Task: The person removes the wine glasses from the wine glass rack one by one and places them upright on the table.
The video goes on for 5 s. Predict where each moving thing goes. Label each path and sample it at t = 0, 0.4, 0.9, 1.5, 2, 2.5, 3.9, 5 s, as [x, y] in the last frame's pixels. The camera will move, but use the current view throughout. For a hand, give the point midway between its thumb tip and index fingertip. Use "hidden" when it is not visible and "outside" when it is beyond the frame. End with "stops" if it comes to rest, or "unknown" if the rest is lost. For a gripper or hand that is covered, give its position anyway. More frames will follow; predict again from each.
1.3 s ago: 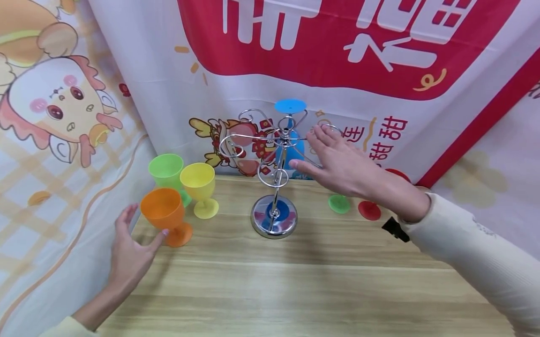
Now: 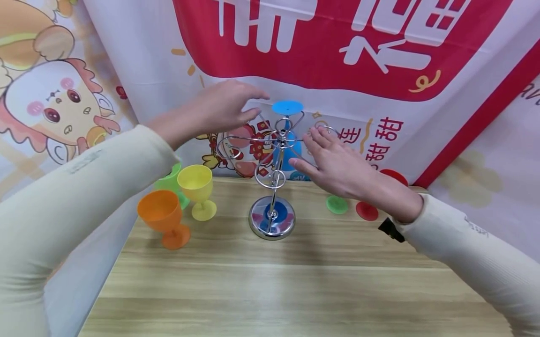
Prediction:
blue plastic wine glass: [287, 143] [287, 143] [286, 143] [285, 145] [285, 145] [285, 146] [268, 142] [251, 125]
left hand: [262, 109] [279, 113] [283, 121] [284, 119] [286, 120] [290, 119] [276, 116] [249, 93]

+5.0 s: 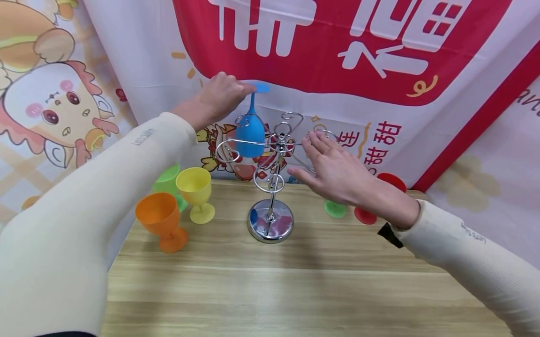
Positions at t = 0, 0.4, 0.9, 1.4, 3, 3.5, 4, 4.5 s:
blue plastic wine glass: [251, 127] [233, 132] [209, 141] [206, 169] [290, 276] [311, 260] [317, 257] [344, 231]
left hand: [249, 96] [231, 96] [189, 103] [171, 132] [250, 247] [273, 260] [286, 268] [268, 263]

